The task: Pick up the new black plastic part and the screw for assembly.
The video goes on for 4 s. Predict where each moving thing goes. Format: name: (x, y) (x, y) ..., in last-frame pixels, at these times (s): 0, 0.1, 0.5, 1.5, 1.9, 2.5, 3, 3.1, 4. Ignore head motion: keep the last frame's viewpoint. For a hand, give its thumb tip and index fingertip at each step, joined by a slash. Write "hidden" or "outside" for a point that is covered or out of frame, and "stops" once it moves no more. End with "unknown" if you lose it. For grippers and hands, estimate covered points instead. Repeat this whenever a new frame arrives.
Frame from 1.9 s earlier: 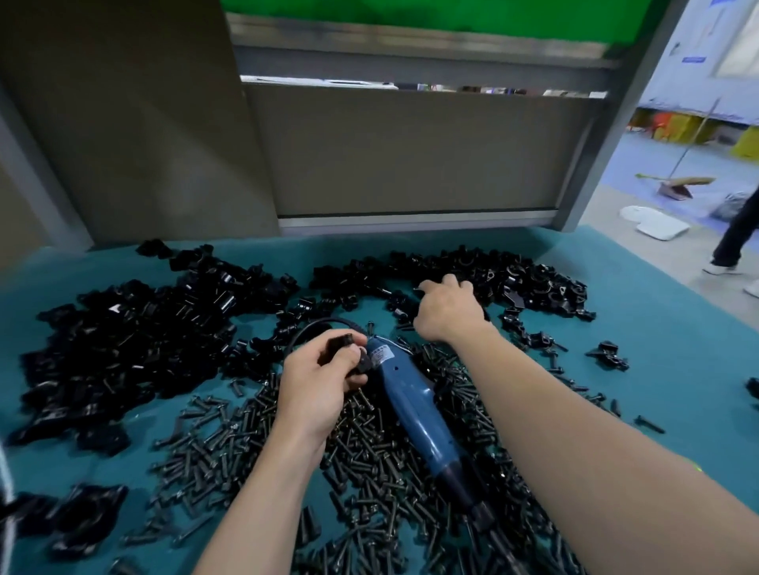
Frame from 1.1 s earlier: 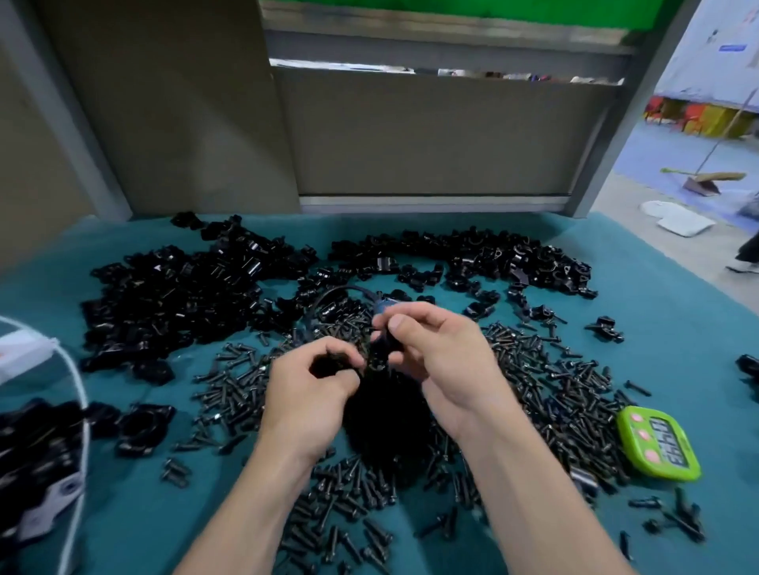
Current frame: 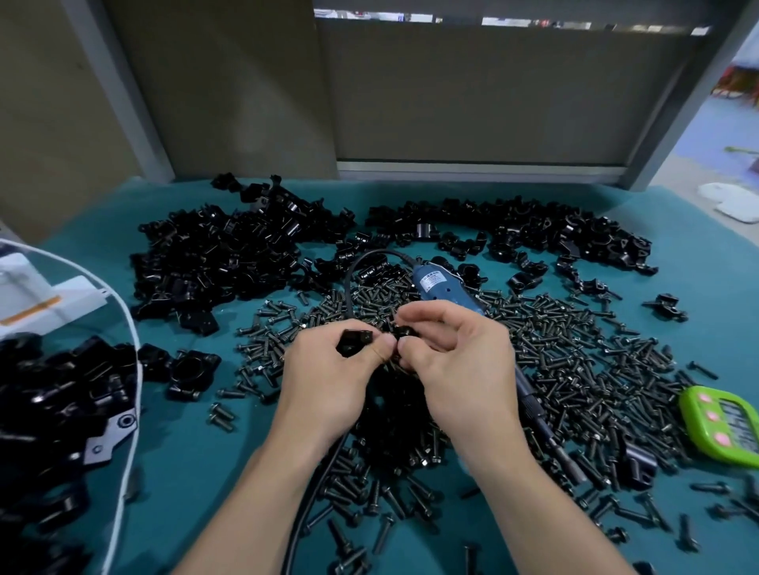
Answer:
black plastic clamp body: (355, 343) (351, 339) (362, 342) (354, 350) (358, 346) (367, 331) (371, 333) (374, 338) (368, 336)
black plastic clamp cap: (403, 333) (403, 332) (421, 324) (408, 320) hidden hidden hidden hidden hidden
black plastic clamp cap: hidden hidden hidden hidden hidden (466, 266) (441, 281) (424, 300) (402, 323)
left hand: (394, 330)/(396, 338) (392, 328)/(395, 329) (408, 346)/(410, 324) (367, 314)/(379, 327) (380, 329)/(386, 335) (397, 325)/(402, 332) (407, 332)/(413, 336) (413, 344)/(415, 344) (401, 350)/(410, 333)
right hand: (402, 339)/(398, 312) (411, 327)/(411, 300) (434, 312)/(425, 295) (419, 313)/(405, 325) (422, 316)/(410, 303) (469, 278)/(456, 264) (434, 301)/(440, 287) (417, 314)/(426, 295) (403, 341)/(396, 300)

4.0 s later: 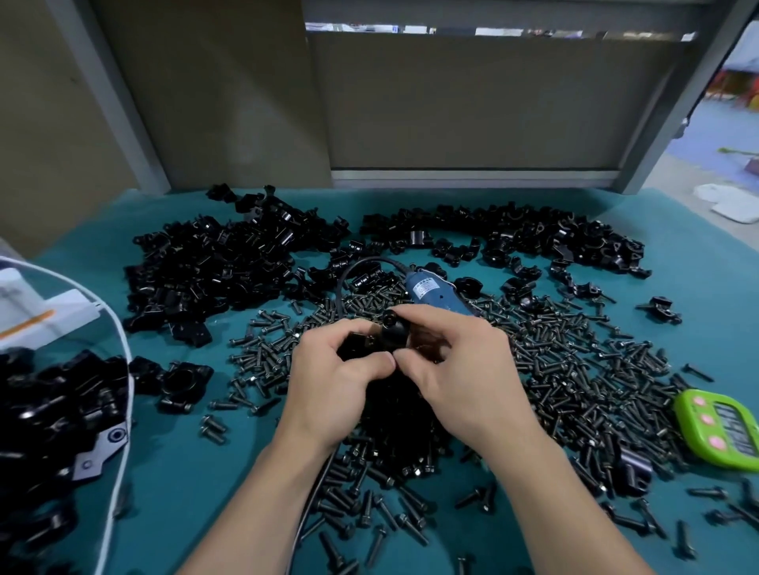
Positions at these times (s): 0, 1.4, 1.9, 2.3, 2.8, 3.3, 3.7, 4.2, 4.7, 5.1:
black plastic clamp body: (359, 345) (369, 344) (371, 342) (367, 346) (367, 352) (381, 352) (385, 353) (367, 360) (363, 362) (353, 358)
black plastic clamp cap: (394, 331) (385, 333) (392, 330) (396, 327) (384, 325) (399, 317) (399, 328) (382, 339) (377, 343) (364, 343)
left hand: (392, 358)/(401, 341) (389, 386)/(383, 322) (388, 383)/(397, 342) (379, 368)/(389, 353) (382, 358)/(391, 349) (402, 331)/(422, 325) (417, 355)/(419, 338) (376, 370)/(414, 336) (372, 311)/(412, 311) (346, 287)/(394, 325)
right hand: (396, 349)/(387, 309) (399, 332)/(393, 340) (395, 339)/(401, 340) (401, 348)/(418, 334) (393, 340)/(389, 311) (408, 329)/(391, 305) (411, 344)/(406, 311) (391, 357)/(376, 319) (387, 356)/(366, 312) (367, 359)/(356, 317)

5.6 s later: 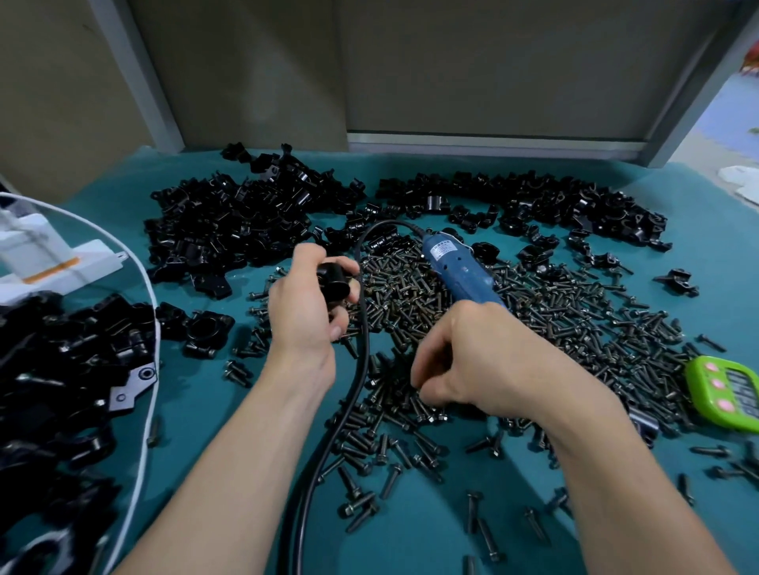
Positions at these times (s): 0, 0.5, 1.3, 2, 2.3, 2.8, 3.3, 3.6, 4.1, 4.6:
black plastic clamp body: (327, 286) (326, 286) (331, 289) (335, 291) (358, 299) (383, 310) (385, 314) stops
black plastic clamp cap: (336, 281) (334, 282) (339, 283) (343, 286) (366, 293) (391, 305) hidden hidden hidden hidden
left hand: (322, 250)/(360, 272) (322, 254)/(356, 274) (327, 254)/(362, 275) (333, 255)/(369, 277) (359, 258)/(393, 289) (372, 250)/(413, 293) (377, 253)/(411, 303) (374, 255)/(378, 324) (367, 270)/(389, 315) (364, 264)/(397, 314)
right hand: (414, 396)/(411, 387) (421, 383)/(413, 384) (438, 380)/(430, 370) (412, 332)/(413, 342) (398, 305)/(399, 299) (399, 286)/(402, 290) (382, 301)/(392, 316) (391, 267)/(418, 339) (390, 299)/(400, 321) (391, 286)/(412, 338)

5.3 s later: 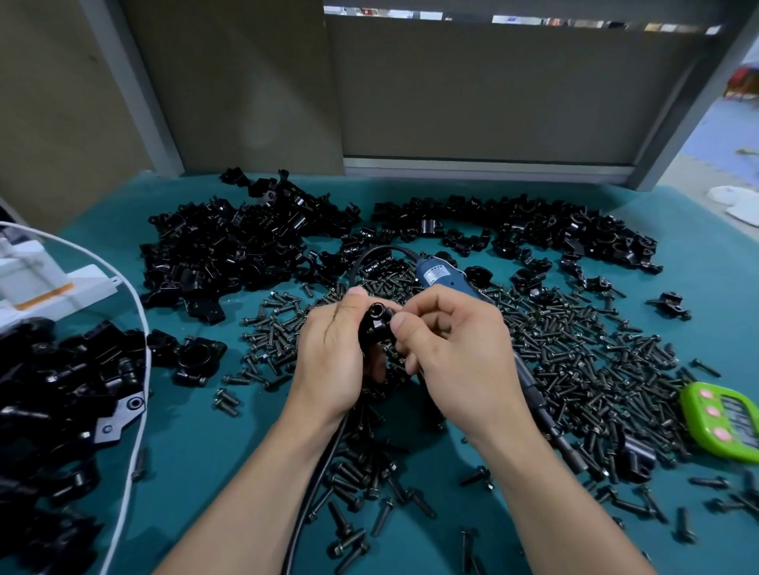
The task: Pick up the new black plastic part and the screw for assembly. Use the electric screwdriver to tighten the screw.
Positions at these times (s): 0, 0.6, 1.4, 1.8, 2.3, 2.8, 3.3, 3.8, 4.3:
blue electric screwdriver: (465, 290) (465, 290) (465, 290) (465, 290) (465, 290) (465, 290) (465, 290) (479, 325) (496, 298)
black plastic clamp body: (374, 327) (379, 340) (372, 346) (372, 341) (400, 320) (388, 327) (403, 331) (370, 311) (367, 320)
black plastic clamp cap: (381, 318) hidden hidden hidden (406, 310) (394, 322) (386, 312) (380, 302) (373, 314)
left hand: (353, 279)/(405, 306) (372, 308)/(349, 357) (363, 309)/(348, 354) (363, 293)/(358, 354) (390, 307)/(402, 291) (371, 286)/(418, 316) (401, 296)/(425, 320) (369, 294)/(393, 286) (370, 286)/(391, 300)
right hand: (393, 319)/(399, 325) (384, 314)/(403, 358) (375, 327)/(378, 342) (372, 333)/(390, 355) (414, 307)/(416, 325) (410, 310)/(412, 326) (412, 296)/(437, 348) (464, 312)/(488, 310) (486, 284)/(485, 272)

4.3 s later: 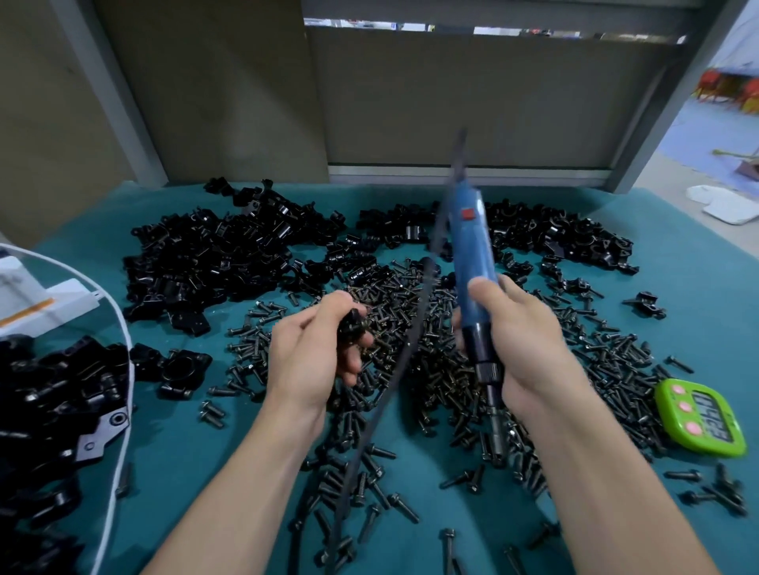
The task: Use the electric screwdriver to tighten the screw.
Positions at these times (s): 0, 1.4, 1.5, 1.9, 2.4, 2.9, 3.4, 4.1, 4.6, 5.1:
blue electric screwdriver: (477, 302) (546, 320) (546, 319) (542, 318) (545, 316) (548, 310) (536, 316) (535, 310) (531, 307) (536, 302)
black plastic clamp body: (350, 328) (370, 348) (370, 349) (366, 348) (367, 352) (366, 349) (358, 348) (372, 364) (373, 367) (378, 371)
left hand: (351, 295)/(373, 308) (411, 330)/(409, 335) (412, 332)/(410, 339) (411, 337)/(408, 342) (407, 337)/(407, 350) (407, 325)/(407, 350) (396, 322)/(400, 346) (399, 326)/(398, 349) stops
right hand: (466, 290)/(466, 277) (523, 283)/(536, 287) (523, 283)/(536, 287) (518, 284)/(530, 288) (520, 282)/(535, 286) (519, 276)/(537, 277) (503, 284)/(521, 286) (498, 280)/(522, 278) (492, 280)/(516, 279) (489, 278)/(520, 273)

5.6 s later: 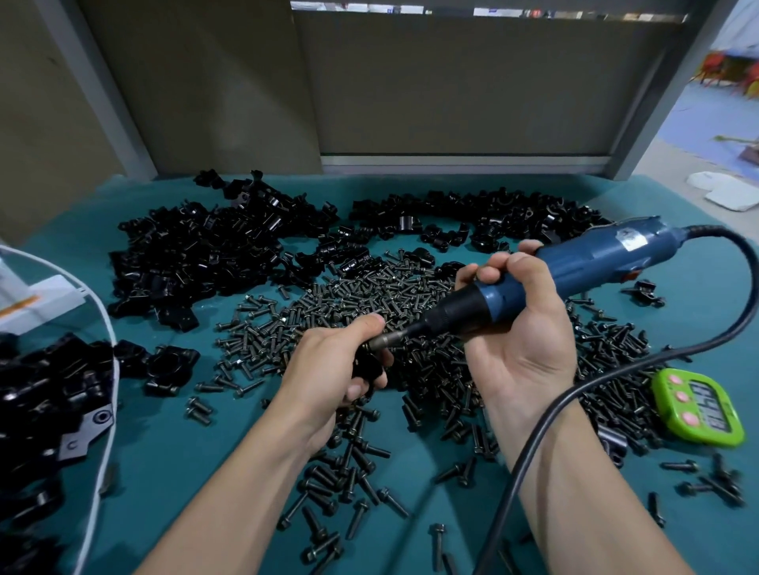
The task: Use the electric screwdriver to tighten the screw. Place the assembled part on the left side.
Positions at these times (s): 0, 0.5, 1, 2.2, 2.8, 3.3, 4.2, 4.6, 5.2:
blue electric screwdriver: (530, 285) (549, 299) (430, 312) (442, 284) stops
black plastic clamp body: (366, 363) (336, 348) (303, 319) (335, 316) (346, 320) (363, 318) (360, 332) (362, 330) (363, 323)
black plastic clamp cap: (371, 366) (341, 346) (310, 314) (340, 308) (349, 313) (371, 306) (367, 321) (370, 320) (372, 312)
dark metal screw: hidden hidden hidden hidden hidden hidden hidden (456, 288) (425, 296)
left hand: (375, 315)/(387, 358) (354, 307)/(363, 338) (283, 279)/(323, 308) (380, 299)/(372, 334) (377, 299)/(351, 359) (391, 301)/(390, 329) (399, 330)/(383, 347) (404, 328)/(392, 338) (413, 329)/(398, 334)
right hand: (490, 256)/(516, 247) (527, 267)/(523, 239) (414, 294)/(462, 266) (358, 342)/(351, 311) (359, 349)/(357, 328) (384, 329)/(393, 308) (516, 331)/(500, 338) (464, 316)/(449, 277) (434, 288)/(422, 287)

